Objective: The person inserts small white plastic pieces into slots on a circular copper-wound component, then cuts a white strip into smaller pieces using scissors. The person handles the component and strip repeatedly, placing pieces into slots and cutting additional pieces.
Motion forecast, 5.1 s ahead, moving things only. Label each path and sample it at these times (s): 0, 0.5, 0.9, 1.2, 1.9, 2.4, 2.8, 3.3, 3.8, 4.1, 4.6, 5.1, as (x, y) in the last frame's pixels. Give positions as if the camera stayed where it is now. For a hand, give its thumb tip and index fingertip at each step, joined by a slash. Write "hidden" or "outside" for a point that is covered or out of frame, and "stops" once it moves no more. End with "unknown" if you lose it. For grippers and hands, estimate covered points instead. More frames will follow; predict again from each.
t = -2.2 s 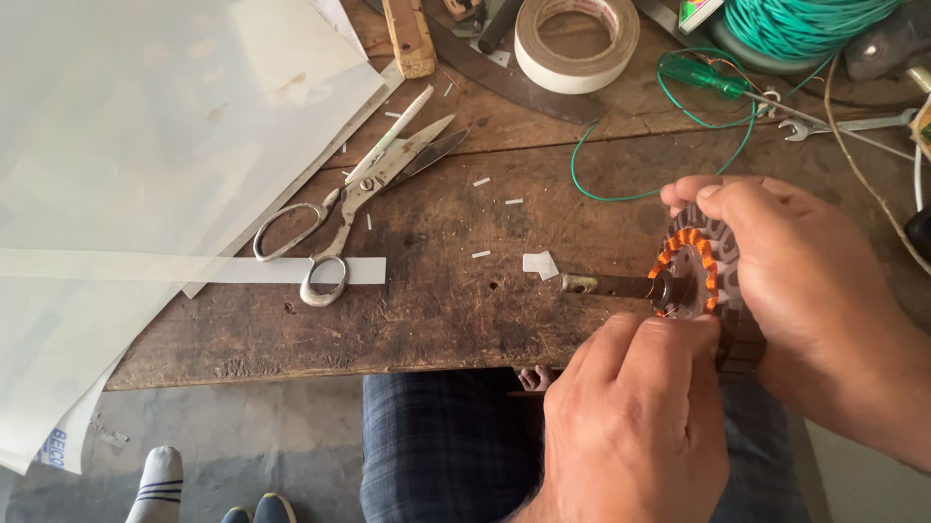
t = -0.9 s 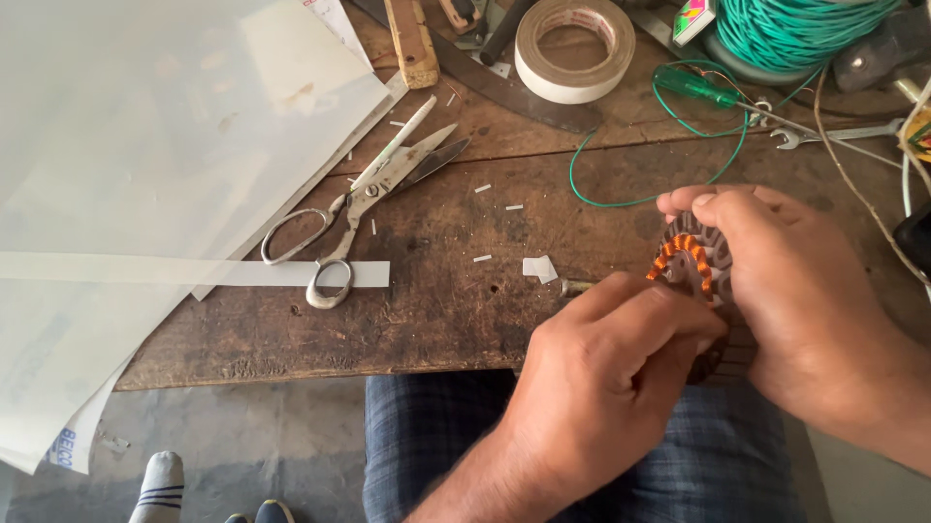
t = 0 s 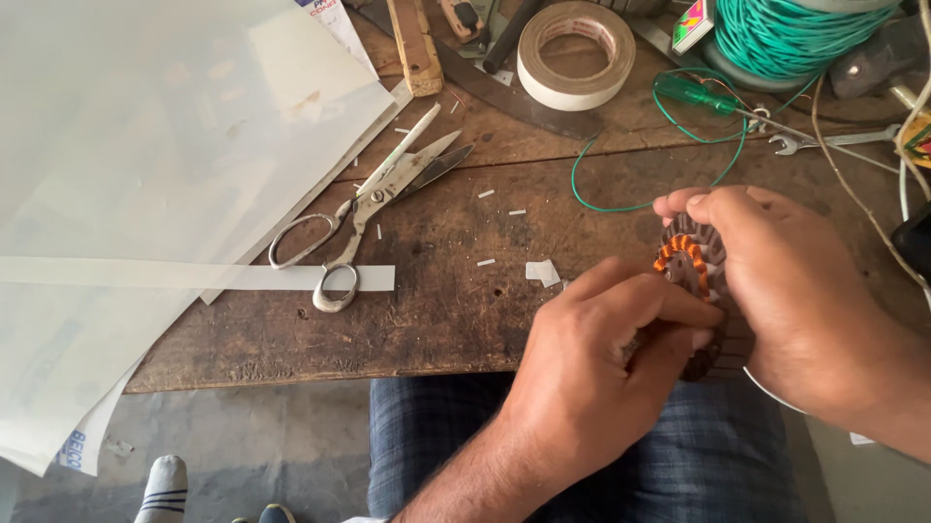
copper-wound circular stator with shaft: (695, 283) (698, 283) (677, 274) (675, 268) (659, 263) (672, 267) (693, 226) (677, 291) (676, 303) (682, 300) (703, 302) (692, 302)
white pen: (399, 150) (399, 150) (399, 150) (399, 150) (399, 150) (399, 150) (399, 150) (399, 150) (399, 150) (417, 128) (623, 327) (639, 370)
left hand: (690, 339)/(698, 325) (699, 332)/(697, 325) (646, 287)/(667, 258) (666, 293)/(660, 271) (652, 313)/(656, 293) (657, 298)/(662, 247) (677, 256)/(663, 217) (673, 328)/(653, 298) (651, 327)/(646, 311) (415, 139)/(392, 133) (602, 370)/(608, 319) (639, 399)/(653, 343)
right hand: (702, 203)/(667, 211) (700, 207)/(669, 213) (687, 156)/(651, 168) (699, 212)/(675, 228) (675, 214)/(671, 218) (684, 218)/(670, 224) (726, 178)/(707, 188) (687, 207)/(660, 201) (696, 215)/(670, 206) (726, 211)/(695, 203) (749, 224)/(730, 212) (746, 222)/(732, 212)

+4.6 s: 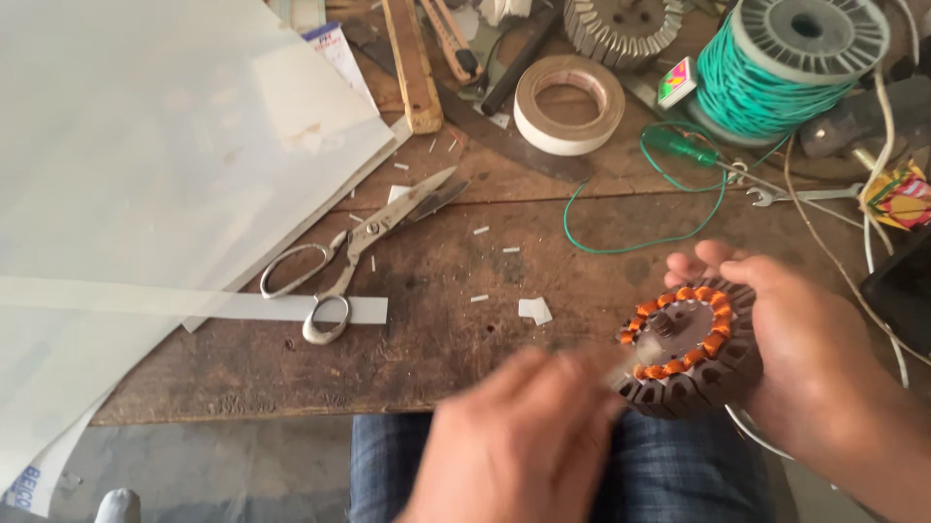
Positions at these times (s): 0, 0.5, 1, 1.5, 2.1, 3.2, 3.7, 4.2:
copper-wound circular stator with shaft: (687, 343) (677, 344) (675, 344) (682, 340) (684, 340) (673, 346) (672, 340) (662, 346)
white pen: (618, 372) (632, 414) (634, 425) (638, 412) (649, 407) (661, 469) (604, 487) (572, 433)
left hand: (597, 414)/(603, 364) (632, 444)/(645, 387) (650, 449)/(642, 393) (642, 444)/(661, 381) (635, 438)/(668, 379) (631, 487)/(697, 447) (673, 428)/(672, 389) (646, 414)/(639, 374)
right hand: (729, 270)/(711, 258) (727, 269)/(714, 259) (725, 275)/(708, 262) (736, 267)/(720, 257) (738, 270)/(720, 256) (724, 267)/(698, 259) (726, 267)/(693, 263) (686, 263)/(653, 260)

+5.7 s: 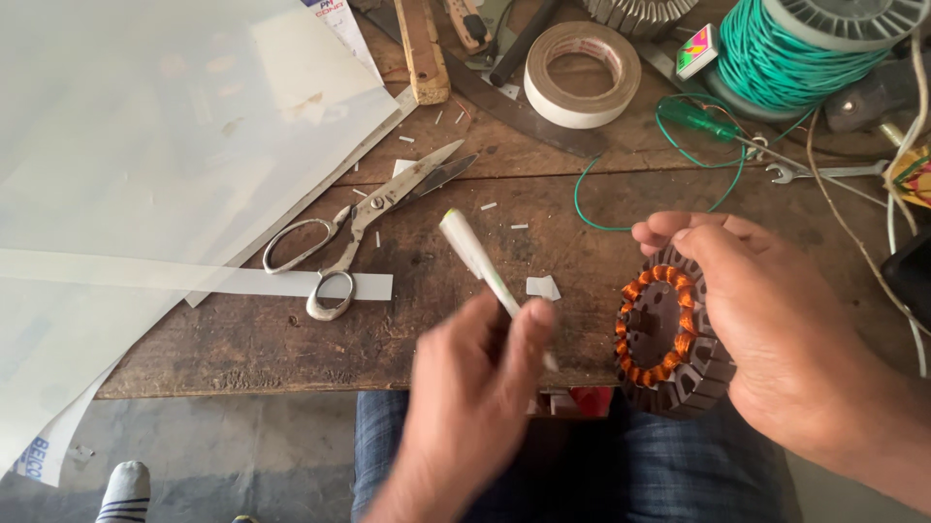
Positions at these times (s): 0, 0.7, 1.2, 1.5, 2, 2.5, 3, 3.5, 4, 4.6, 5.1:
copper-wound circular stator with shaft: (672, 331) (684, 308) (688, 312) (650, 281) (650, 284) (657, 284) (657, 281) (655, 281) (674, 274) (701, 275) (690, 282)
white pen: (495, 283) (466, 241) stops
small white plastic piece: hidden (680, 329) (670, 327) (653, 307) hidden hidden hidden hidden hidden hidden hidden
left hand: (544, 314)/(531, 348) (635, 331)/(630, 293) (639, 310)/(667, 263) (629, 297)/(613, 276) (643, 320)/(638, 303) (656, 316)/(642, 260) (653, 308)/(657, 262) (652, 311)/(655, 270) (729, 333)/(629, 202) (679, 332)/(694, 249) (668, 333)/(676, 269)
right hand: (693, 236)/(658, 233) (726, 224)/(698, 237) (677, 245)/(654, 254) (649, 214)/(657, 224) (662, 222)/(656, 223) (658, 222)/(652, 229) (657, 220)/(648, 230) (663, 219)/(652, 231) (700, 199)/(682, 227) (720, 224)/(691, 188) (714, 222)/(684, 196)

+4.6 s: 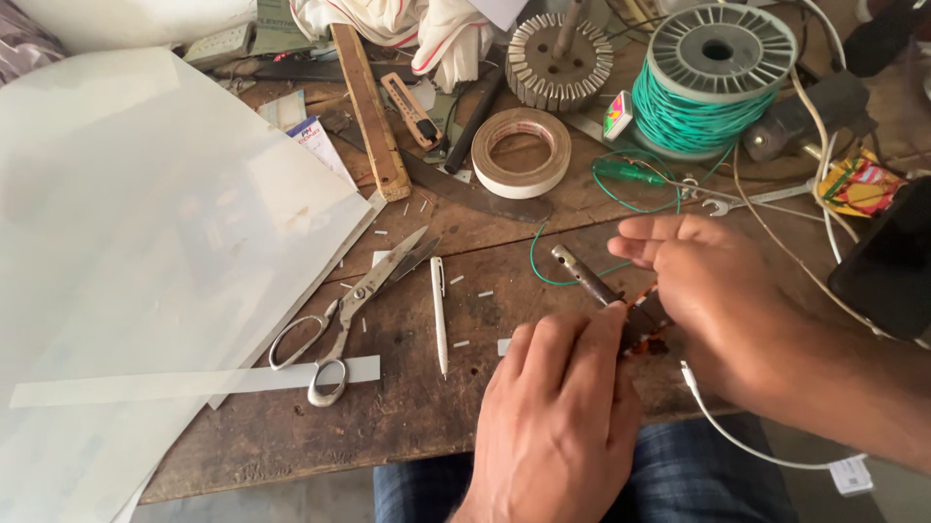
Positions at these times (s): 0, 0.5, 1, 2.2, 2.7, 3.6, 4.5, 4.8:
left hand: (617, 379)/(610, 304) (609, 381)/(602, 322) (626, 387)/(607, 322) (627, 345)/(605, 352) (624, 339)/(610, 362) (633, 342)/(623, 357) (624, 341)/(598, 359) (630, 336)/(607, 354)
right hand: (658, 266)/(629, 237) (652, 266)/(624, 245) (649, 262)/(628, 247) (633, 251)/(613, 247) stops

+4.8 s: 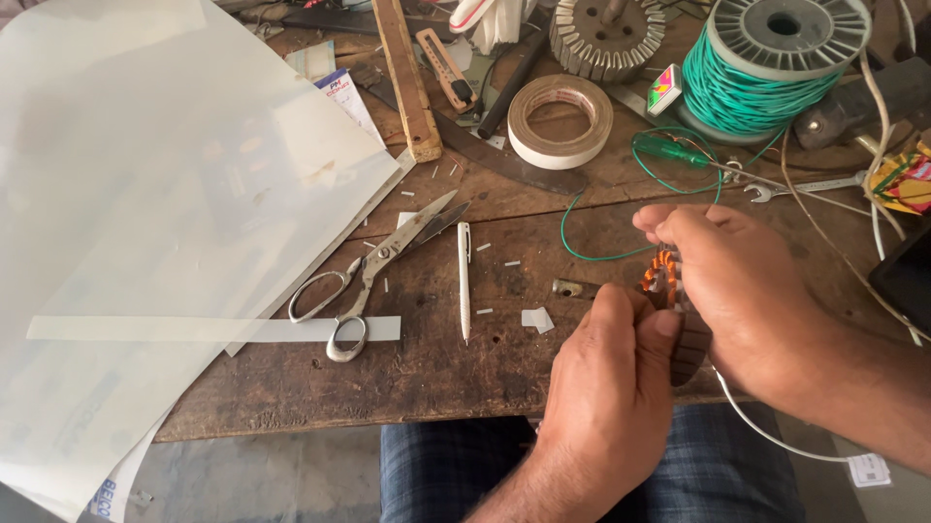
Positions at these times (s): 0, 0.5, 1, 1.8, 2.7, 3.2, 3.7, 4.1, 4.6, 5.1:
copper-wound circular stator with shaft: (675, 314) (675, 317) (677, 306) (657, 286) (648, 332) stops
small white plastic piece: hidden (646, 322) (526, 255) hidden hidden hidden hidden hidden (621, 362) (631, 362)
left hand: (668, 312)/(640, 330) (629, 306)/(615, 323) (511, 267)/(514, 255) (662, 413)/(659, 400) (584, 385)/(588, 358) (636, 374)/(630, 376) (627, 361)/(612, 370) (578, 369)/(602, 340) (616, 380)/(607, 343) (625, 391)/(620, 375)
right hand: (667, 231)/(648, 224) (666, 226)/(649, 223) (657, 202)/(647, 231) (675, 215)/(661, 238) (645, 246)/(629, 247) (651, 254)/(631, 251) (645, 251)/(627, 252) (638, 243)/(621, 243) stops

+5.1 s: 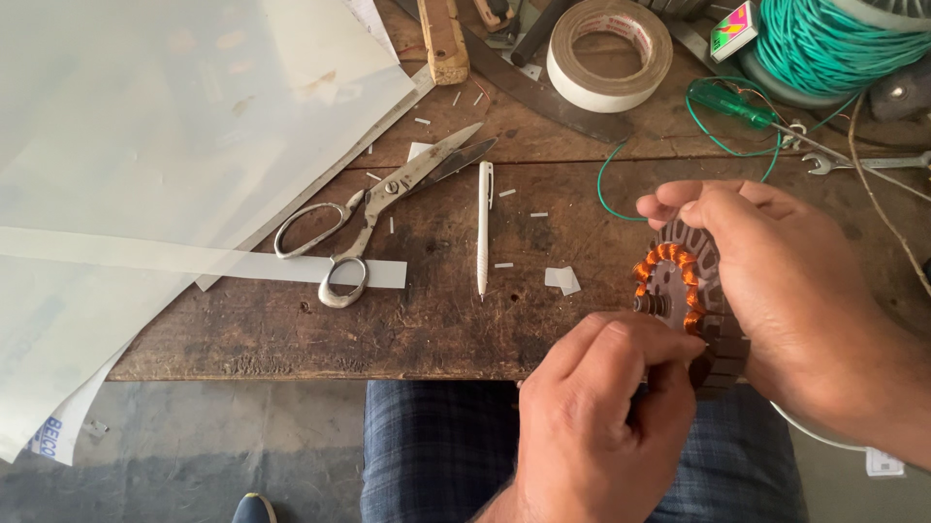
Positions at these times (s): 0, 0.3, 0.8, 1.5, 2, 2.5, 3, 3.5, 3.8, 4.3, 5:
copper-wound circular stator with shaft: (688, 298) (686, 301) (684, 301) (682, 303) (688, 301) (687, 301) (685, 305) (652, 284) (669, 289) (677, 293) (661, 300)
small white plastic piece: (689, 337) (696, 338) (686, 333) (684, 341) (682, 348) (669, 332) (658, 318) (647, 305) (684, 319) hidden hidden
left hand: (673, 368)/(678, 351) (675, 368)/(683, 348) (672, 377)/(685, 344) (671, 395)/(674, 371) (673, 375)/(689, 339) (677, 360)/(681, 341) (675, 360)/(683, 344) (620, 317)/(632, 290) (646, 326)/(675, 304) (661, 330)/(683, 310) (662, 353)/(669, 299)
right hand: (697, 206)/(674, 205) (693, 206)/(672, 204) (696, 206)/(676, 207) (695, 210)/(670, 206) (699, 213)/(679, 210) (693, 207)/(678, 208) (696, 218)/(672, 221) (759, 176)/(719, 204) (717, 158)/(674, 194) (727, 158)/(671, 200) (727, 183)/(670, 222)

